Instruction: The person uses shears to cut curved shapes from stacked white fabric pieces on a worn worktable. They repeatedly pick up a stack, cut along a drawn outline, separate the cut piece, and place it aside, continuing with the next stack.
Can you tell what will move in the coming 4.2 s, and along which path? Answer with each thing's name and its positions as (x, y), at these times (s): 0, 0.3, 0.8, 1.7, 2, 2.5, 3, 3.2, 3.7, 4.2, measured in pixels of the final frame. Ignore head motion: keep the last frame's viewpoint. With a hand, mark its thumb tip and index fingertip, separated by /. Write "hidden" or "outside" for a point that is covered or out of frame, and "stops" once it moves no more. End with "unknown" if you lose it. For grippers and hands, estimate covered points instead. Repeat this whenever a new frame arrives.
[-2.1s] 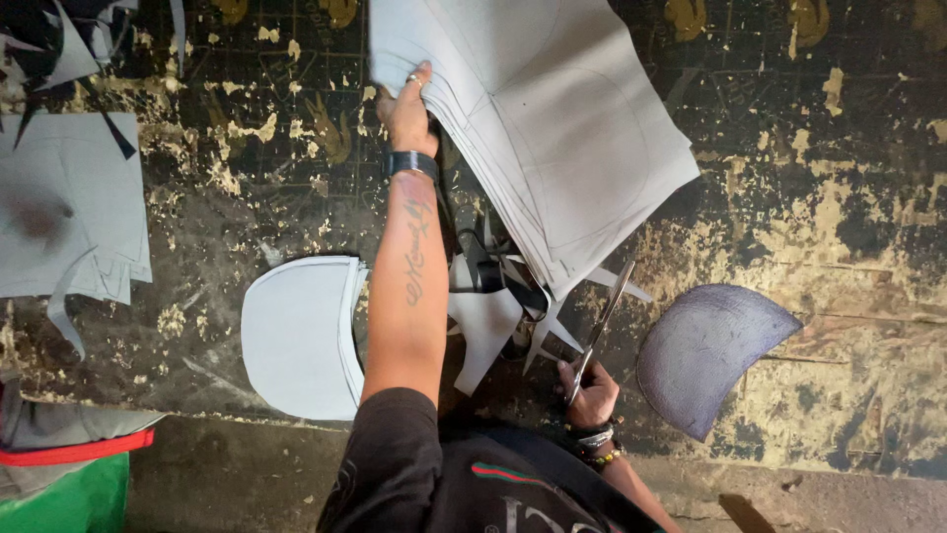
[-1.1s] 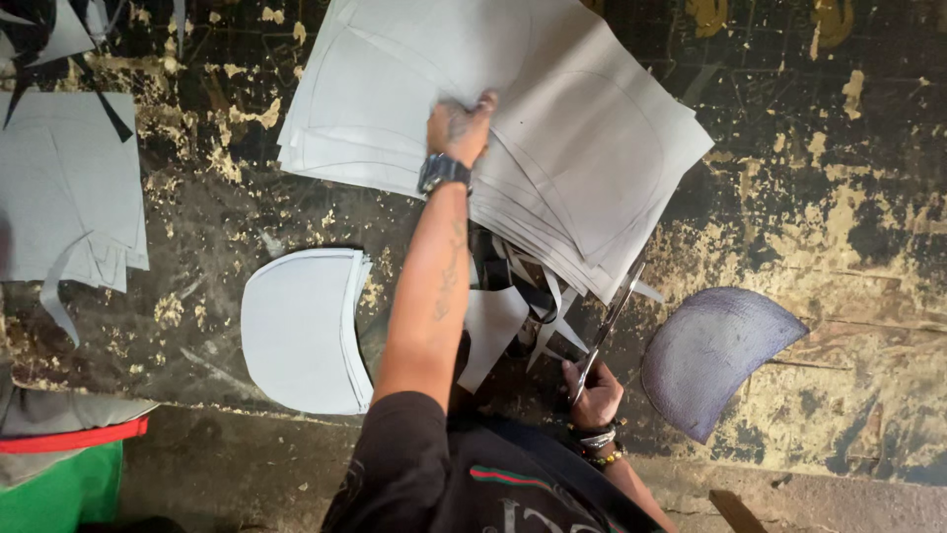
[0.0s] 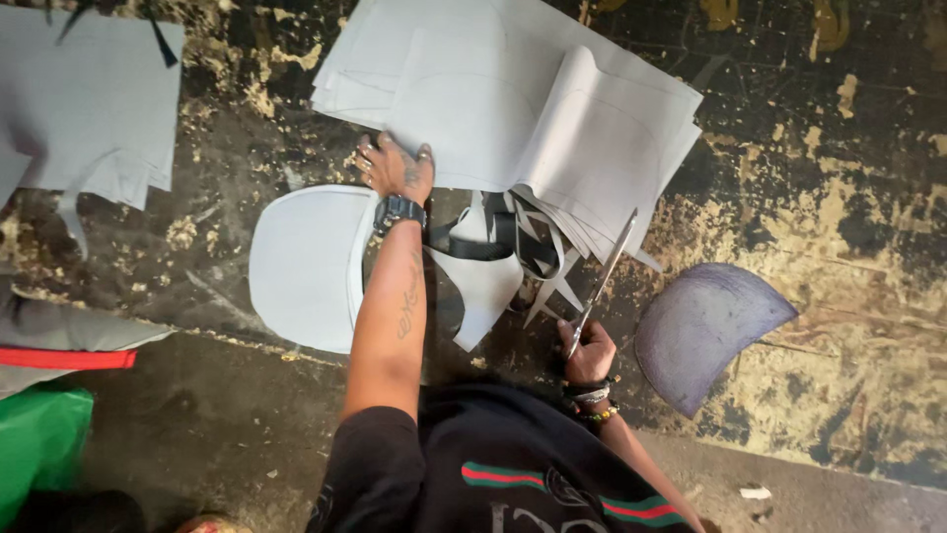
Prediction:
large metal shears: (598, 290) (598, 291) (599, 286) (593, 291) (604, 288) (612, 289) (586, 296) (573, 312) (534, 353) (507, 349)
stack of marked white fabric sheets: (503, 111) (505, 104) (508, 104) (604, 138) stops
white fabric sheet with curved outline: (518, 118) (518, 114) (521, 113) (544, 215) (557, 223) (478, 154) (421, 132) (366, 169) (397, 219) (382, 239)
left hand: (428, 149)/(390, 136) (430, 145)/(386, 117) (431, 133)/(386, 113) (422, 310)/(426, 286) (463, 346)/(476, 319) (413, 98)/(399, 59) (406, 130)/(327, 40) (452, 245)/(422, 201) (438, 304)/(422, 269) (428, 318)/(406, 282)
right hand: (565, 322)/(571, 328) (565, 324)/(568, 331) (565, 322)/(569, 329) (540, 341)/(558, 338) (575, 344)/(585, 336) (589, 320)/(583, 326) (566, 340)/(565, 342) (570, 370)/(573, 368) (558, 408)/(558, 392) (530, 406)/(540, 391)

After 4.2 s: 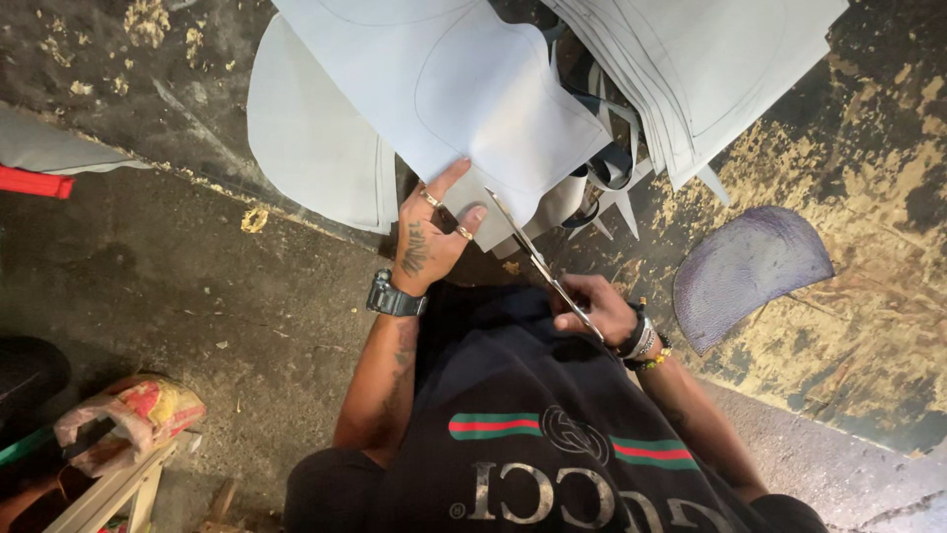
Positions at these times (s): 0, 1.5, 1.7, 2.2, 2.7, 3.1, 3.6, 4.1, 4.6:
large metal shears: (539, 264) (533, 258) (530, 257) (524, 254) (519, 251) (513, 245) stops
white fabric sheet with curved outline: (451, 96) (442, 96) (443, 96) (440, 94) (431, 90) (428, 98) (428, 93) (441, 102) (445, 103)
left hand: (482, 208)/(465, 160) (478, 210)/(432, 146) (477, 219)/(433, 156) (464, 207)/(421, 145) (468, 201)/(436, 149) (466, 210)/(411, 142) (462, 192)/(434, 150) (461, 214)/(411, 138) (454, 198)/(426, 150)
right hand: (555, 325)/(560, 313) (537, 309)/(560, 302) (533, 309)/(557, 307) (526, 304)/(557, 303) (520, 300)/(540, 303) (515, 299)/(537, 298) (515, 293)/(532, 292) (508, 299)/(534, 291) (509, 297)/(530, 298)

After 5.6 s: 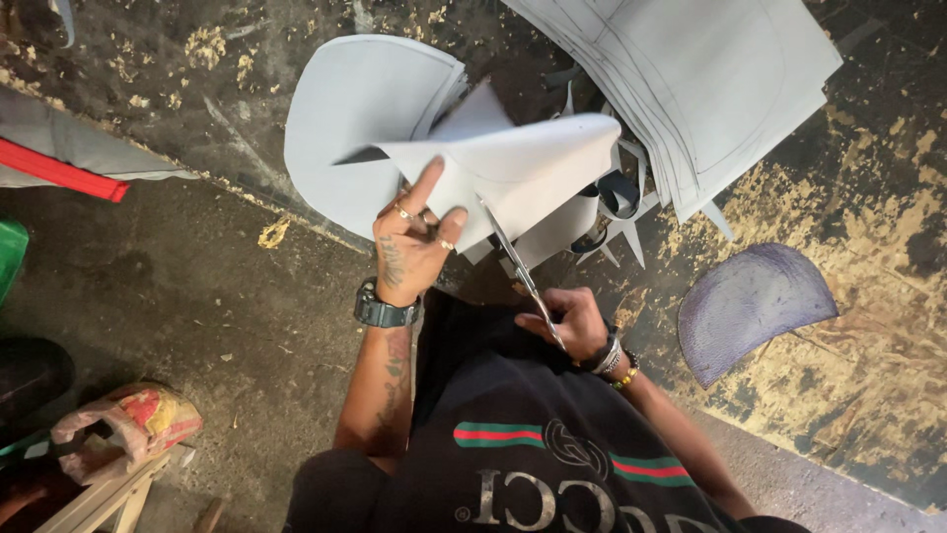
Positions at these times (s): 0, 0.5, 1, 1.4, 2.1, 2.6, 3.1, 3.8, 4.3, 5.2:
large metal shears: (522, 272) (518, 261) (521, 271) (517, 258) (511, 260) (512, 257) (517, 259) (518, 256) (514, 250) (533, 237)
white fabric sheet with curved outline: (496, 166) (496, 175) (487, 163) (484, 166) (493, 173) (503, 187) (500, 179) (515, 189) (516, 194) (531, 191)
left hand: (462, 216)/(433, 163) (478, 235)/(444, 162) (454, 215)/(420, 149) (465, 230)/(436, 153) (467, 228)/(440, 145) (467, 211)/(454, 159) (462, 210)/(438, 146) (473, 223)/(450, 146) (477, 227)/(457, 152) (471, 194)/(465, 139)
right hand: (519, 319)/(540, 319) (515, 317)/(535, 308) (521, 318)/(526, 306) (515, 315)/(527, 299) (507, 315)/(523, 301) (504, 308)/(530, 308) (513, 323)/(530, 307) (507, 309)/(518, 291) (501, 301)/(524, 302) (511, 286)/(532, 292)

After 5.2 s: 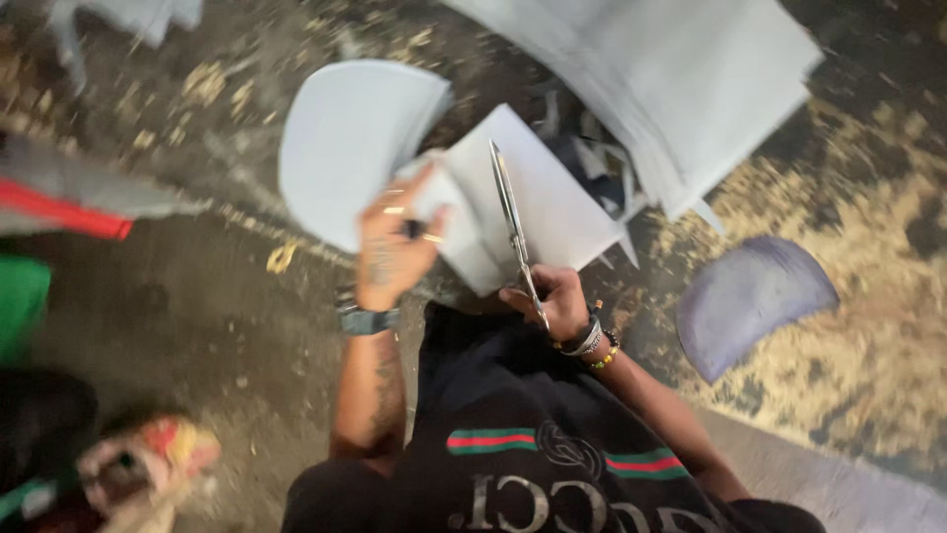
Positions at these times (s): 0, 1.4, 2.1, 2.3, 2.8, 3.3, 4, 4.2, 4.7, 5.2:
large metal shears: (519, 244) (719, 272) (716, 265) (712, 271) (636, 289) (546, 304) (536, 318) (528, 283) (508, 276) (538, 311)
white fabric sheet with curved outline: (518, 200) (554, 214) (521, 139) (466, 134) (437, 172) (418, 191) (357, 179) (370, 183) (362, 205) (469, 238)
left hand: (447, 210)/(433, 159) (743, 40)/(749, 9) (468, 70)/(445, 36) (384, 49)/(324, 23) (292, 186)/(262, 175) (288, 214)/(298, 207) (220, 156)/(265, 129) (226, 167)/(278, 130) (227, 204)/(270, 167) (341, 190)/(346, 156)
right hand: (503, 294)/(524, 298) (677, 284)/(675, 293) (674, 279)/(672, 291) (673, 283)/(671, 296) (612, 309)/(622, 316) (581, 350)/(573, 333) (620, 351)/(560, 353) (597, 311)/(519, 321) (520, 334)/(534, 331) (555, 344)/(574, 333)

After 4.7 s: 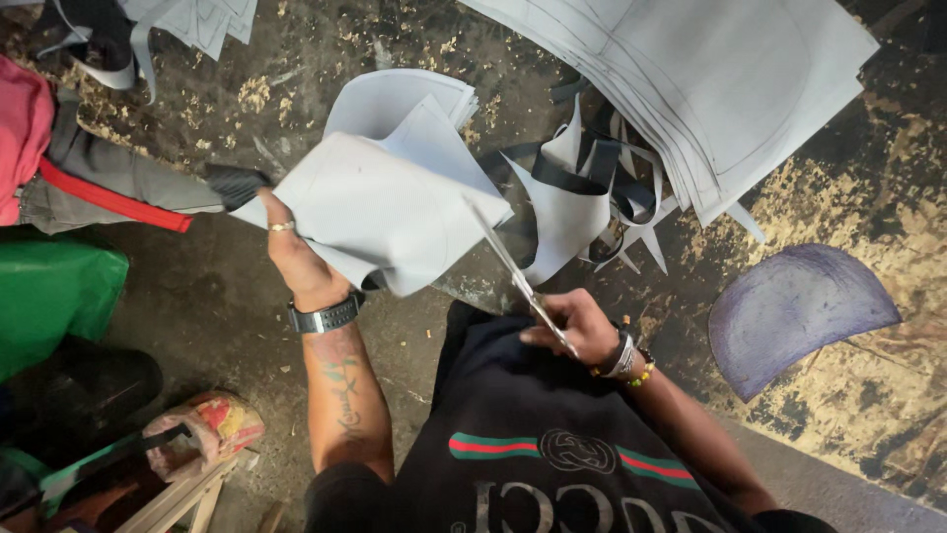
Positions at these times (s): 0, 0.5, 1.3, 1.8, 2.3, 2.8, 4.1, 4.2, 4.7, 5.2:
large metal shears: (521, 281) (545, 317) (567, 328) (567, 319) (556, 306) (553, 307) (628, 272) (613, 272) (591, 277) (556, 283)
white fabric sheet with curved outline: (388, 204) (481, 242) (489, 247) (489, 246) (530, 239) (530, 253) (497, 182) (492, 182) (435, 197) (461, 207)
left hand: (266, 197)/(307, 167) (359, 190)/(369, 160) (426, 258)/(443, 191) (445, 262)/(466, 196) (479, 283)/(511, 211) (488, 294)/(524, 222) (477, 242)/(476, 233) (483, 241)/(487, 241) (469, 212)/(469, 189) (524, 243)/(521, 192)
right hand: (526, 338)/(543, 337) (559, 351)/(579, 343) (583, 376)/(606, 345) (585, 372)/(613, 340) (572, 365)/(607, 334) (562, 356)/(595, 343) (597, 316)/(613, 323) (591, 317)/(602, 321) (572, 324)/(584, 323) (560, 360)/(557, 322)

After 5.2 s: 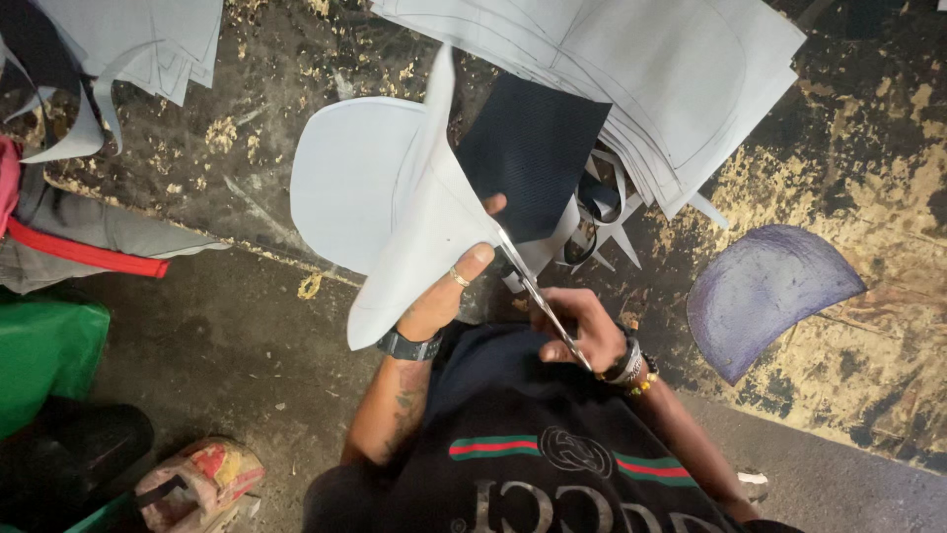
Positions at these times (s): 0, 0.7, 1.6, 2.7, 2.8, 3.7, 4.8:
large metal shears: (530, 286) (525, 278) (550, 287) (562, 307) (555, 302) (553, 295) (548, 307)
white fabric sheet with curved outline: (429, 222) (442, 231) (467, 228) (429, 226) (435, 221) (430, 236) (446, 238)
left hand: (490, 248)/(481, 201) (491, 254)/(490, 218) (336, 250)/(412, 208) (416, 265)/(447, 186) (414, 254)/(438, 192) (412, 241)/(385, 211) (440, 251)/(407, 220)
right hand: (541, 359)/(536, 323) (530, 347)/(527, 304) (557, 329)/(571, 323) (558, 344)/(582, 341) (559, 346)/(583, 341) (551, 344)/(564, 331) (524, 331)/(549, 333)

